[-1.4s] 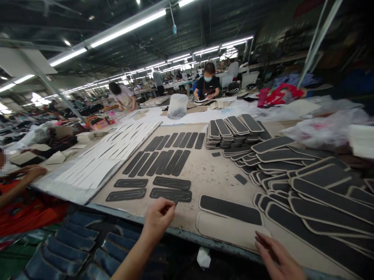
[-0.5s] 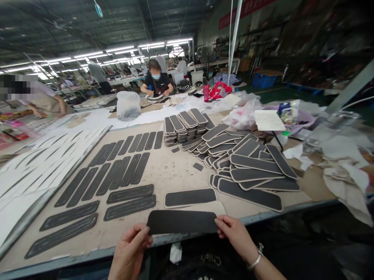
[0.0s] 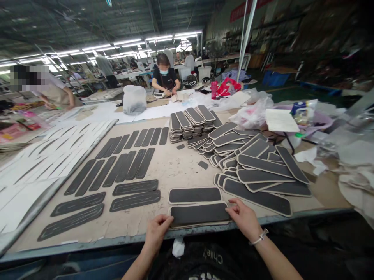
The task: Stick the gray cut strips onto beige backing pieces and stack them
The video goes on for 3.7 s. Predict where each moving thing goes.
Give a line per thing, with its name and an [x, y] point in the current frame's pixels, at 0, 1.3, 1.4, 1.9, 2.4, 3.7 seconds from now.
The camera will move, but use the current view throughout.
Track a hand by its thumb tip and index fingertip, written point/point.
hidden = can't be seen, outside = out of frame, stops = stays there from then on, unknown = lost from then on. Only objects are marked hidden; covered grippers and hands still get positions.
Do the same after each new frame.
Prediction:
left hand: [174, 216]/[171, 224] [173, 222]/[171, 227] [173, 222]/[171, 227] [173, 221]/[171, 227] [173, 221]/[171, 226] [169, 232]/[171, 223]

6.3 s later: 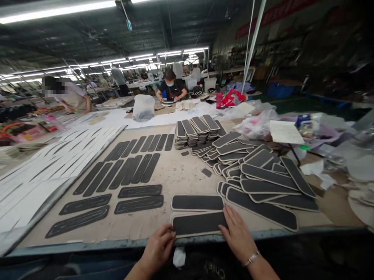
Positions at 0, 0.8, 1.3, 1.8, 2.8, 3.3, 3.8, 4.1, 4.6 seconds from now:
gray cut strip: [199, 224] [213, 230] [223, 234] [234, 242] [218, 234] [205, 223] [204, 224] [203, 224] [202, 229]
beige backing piece: [199, 225] [213, 231] [224, 235] [237, 245] [219, 235] [205, 223] [203, 224] [203, 224] [202, 229]

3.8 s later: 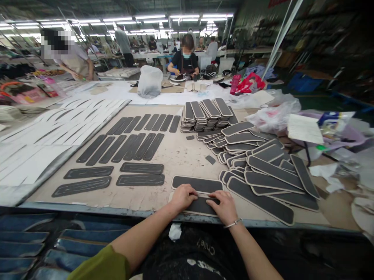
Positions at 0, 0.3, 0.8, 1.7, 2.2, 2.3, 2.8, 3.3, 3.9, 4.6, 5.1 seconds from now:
gray cut strip: [201, 205] [201, 205] [200, 210] [218, 207] [221, 206] [234, 194] [302, 157] stops
beige backing piece: [201, 205] [201, 205] [200, 210] [218, 207] [221, 206] [234, 194] [302, 157] stops
gray cut strip: [141, 180] [141, 180] [141, 180] [141, 180] [141, 180] [141, 180] [141, 180] [141, 180] [133, 186] [180, 197] [196, 203]
left hand: [196, 198]/[197, 196] [196, 197]/[197, 196] [197, 197]/[198, 198] [191, 195]/[188, 197] [192, 191]/[193, 195] [189, 186]/[191, 188] [181, 198]/[182, 193] [158, 188]/[157, 190] [155, 182]/[156, 185] [150, 198]/[152, 194] [170, 199]/[167, 205]
right hand: [209, 200]/[210, 197] [209, 199]/[209, 197] [211, 201]/[212, 192] [249, 209]/[243, 205] [253, 207]/[251, 209] [260, 204]/[258, 205] [248, 208]/[248, 194] [214, 220]/[211, 205] [215, 219]/[214, 206] [214, 211]/[211, 215] [226, 208]/[228, 207]

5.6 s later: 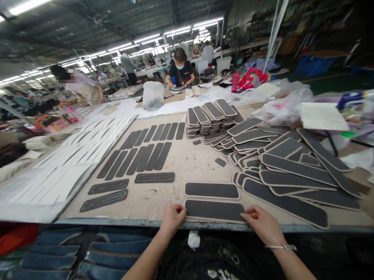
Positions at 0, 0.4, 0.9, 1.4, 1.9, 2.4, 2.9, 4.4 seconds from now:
gray cut strip: [214, 210] [213, 212] [211, 210] [212, 211] [212, 211] [211, 209] [212, 211] [197, 209]
left hand: [184, 209]/[184, 215] [182, 213]/[182, 216] [183, 211]/[181, 215] [185, 209]/[180, 211] [184, 209]/[182, 211] [183, 208]/[181, 206] [181, 210]/[181, 208] [200, 218]/[193, 192]
right hand: [242, 213]/[247, 216] [241, 214]/[246, 216] [242, 214]/[245, 214] [240, 214]/[243, 215] [239, 214]/[242, 214] [240, 214]/[242, 214] [238, 215]/[242, 216] [204, 208]/[203, 198]

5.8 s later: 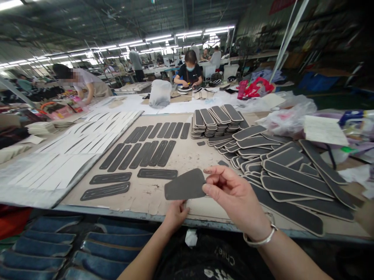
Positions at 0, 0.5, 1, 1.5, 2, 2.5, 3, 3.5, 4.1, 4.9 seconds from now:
gray cut strip: [186, 185] [210, 196] [215, 207] stops
left hand: [190, 208]/[187, 199] [175, 200]/[180, 201] [189, 203]/[186, 210] [190, 202]/[187, 208] [189, 203]/[187, 209] [189, 202]/[186, 208] [189, 202]/[186, 208] [189, 203]/[186, 208] [189, 204]/[185, 206] [190, 206]/[193, 203]
right hand: [205, 185]/[204, 172] [242, 198]/[241, 187] [248, 209]/[248, 206] [246, 210]/[247, 210] [243, 210]/[248, 210] [246, 210]/[248, 209] [245, 211]/[247, 209] [245, 211]/[247, 210] [245, 211]/[246, 209] [209, 227]/[208, 204]

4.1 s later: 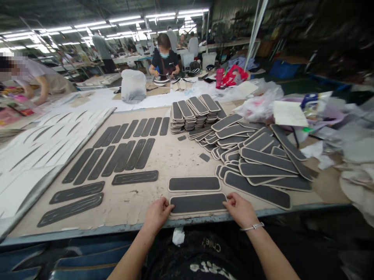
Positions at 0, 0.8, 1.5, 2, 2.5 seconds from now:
left hand: [172, 206]/[168, 208] [172, 209]/[176, 204] [204, 224]/[200, 200] [172, 223]/[176, 211] [172, 219]/[175, 215]
right hand: [227, 203]/[228, 200] [192, 227]/[190, 204] [214, 217]/[216, 197] stops

